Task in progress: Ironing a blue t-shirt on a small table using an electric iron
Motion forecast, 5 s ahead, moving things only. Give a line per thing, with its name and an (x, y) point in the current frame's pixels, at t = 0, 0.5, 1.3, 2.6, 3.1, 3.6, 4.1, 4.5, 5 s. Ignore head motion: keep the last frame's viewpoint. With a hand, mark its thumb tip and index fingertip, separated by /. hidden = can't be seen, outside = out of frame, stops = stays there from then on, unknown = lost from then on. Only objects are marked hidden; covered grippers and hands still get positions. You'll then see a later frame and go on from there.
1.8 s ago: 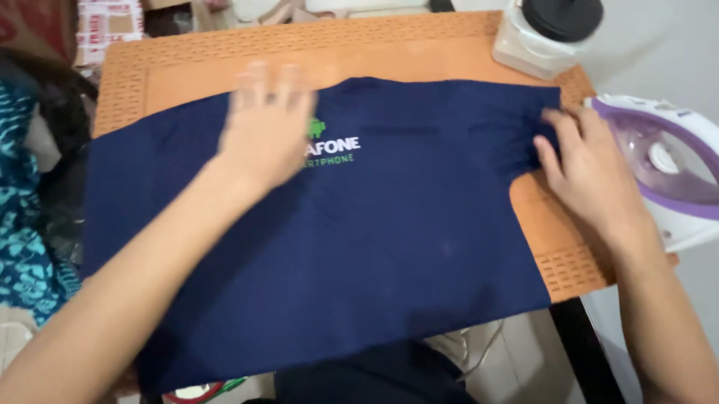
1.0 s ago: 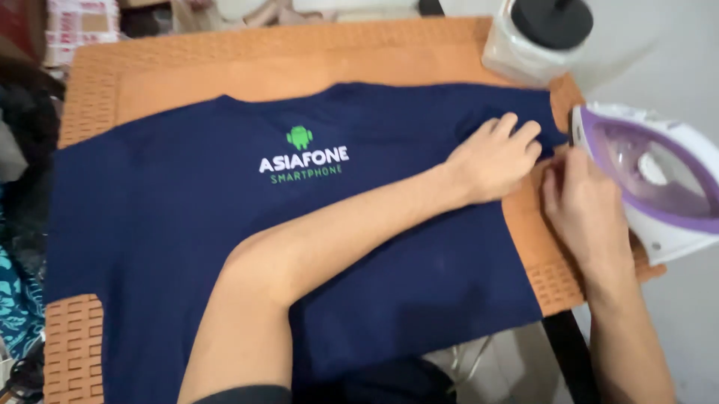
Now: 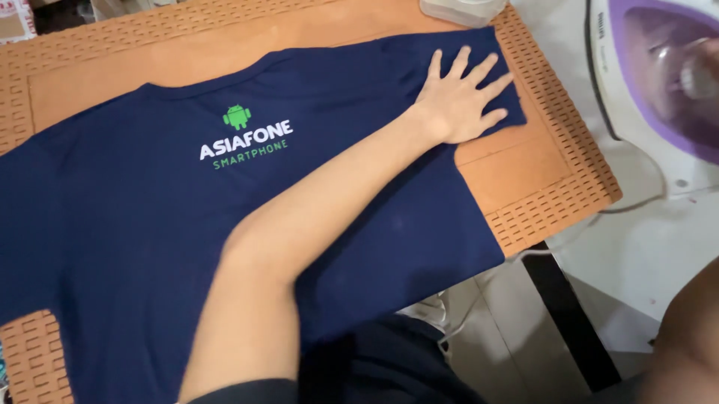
white and purple electric iron: (668, 95) (550, 112) (462, 96) (456, 101) (473, 96) (489, 92) (488, 94) (484, 98) (482, 94)
left hand: (507, 113)/(510, 74) (375, 61)/(372, 22) (366, 78)/(372, 46) (367, 84)/(376, 53) stops
right hand: (659, 50)/(673, 44) (552, 72)/(555, 19) (425, 54)/(419, 26) (420, 65)/(412, 36) (434, 58)/(432, 29) (450, 51)/(452, 23) (452, 59)/(448, 28) (455, 78)/(438, 42) (449, 67)/(442, 28)

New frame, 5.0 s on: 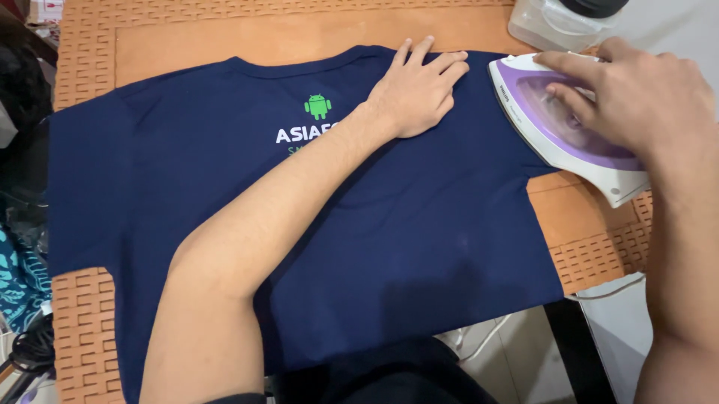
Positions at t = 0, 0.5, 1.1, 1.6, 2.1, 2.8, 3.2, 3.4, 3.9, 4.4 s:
white and purple electric iron: (571, 123) (567, 125) (641, 143) (644, 155) (570, 135) (553, 134) (576, 124) (595, 120) (608, 122) (602, 125)
left hand: (450, 91)/(464, 67) (450, 92)/(472, 71) (452, 92)/(472, 70) (451, 92)/(470, 71) (449, 90)/(464, 47) (451, 94)/(465, 63) stops
right hand: (549, 91)/(547, 51) (548, 103)/(539, 63) (627, 100)/(628, 67) (629, 118)/(623, 77) (553, 92)/(539, 54) (527, 93)/(519, 61) (559, 77)/(555, 48) (582, 72)/(581, 44) (598, 72)/(595, 46) (588, 84)/(582, 54)

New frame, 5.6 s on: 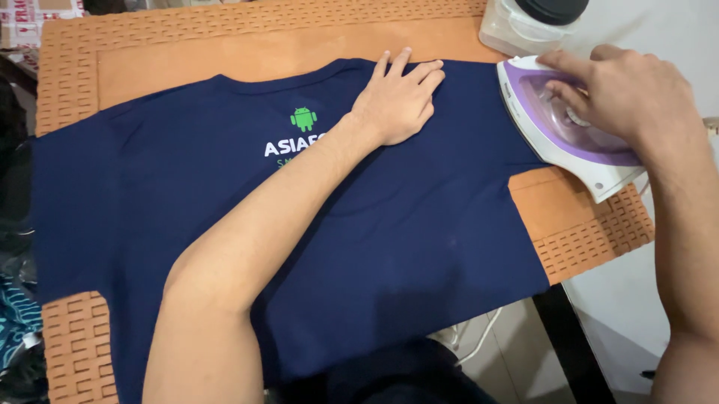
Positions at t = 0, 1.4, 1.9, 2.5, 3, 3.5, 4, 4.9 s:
right hand: (550, 84)/(548, 55) (546, 92)/(540, 61) (544, 93)/(536, 64) (547, 86)/(540, 60) (549, 81)/(544, 52) (548, 81)/(544, 53) stops

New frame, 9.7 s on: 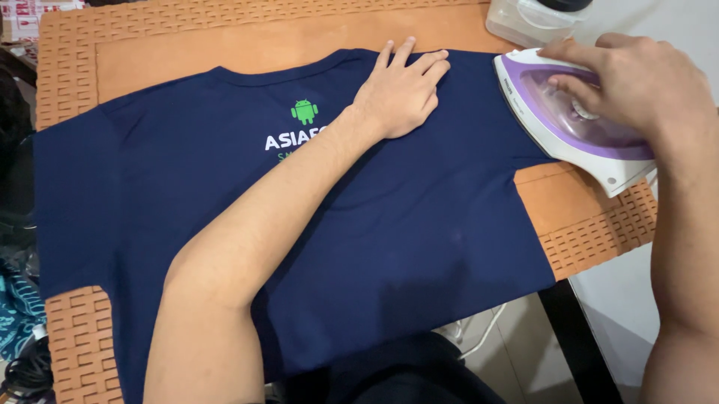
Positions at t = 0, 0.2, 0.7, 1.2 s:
white and purple electric iron: (572, 117) (571, 116) (559, 121) (550, 122)
right hand: (552, 82)/(547, 51) (552, 82)/(545, 54) (537, 81)/(528, 54) (528, 83)/(516, 55)

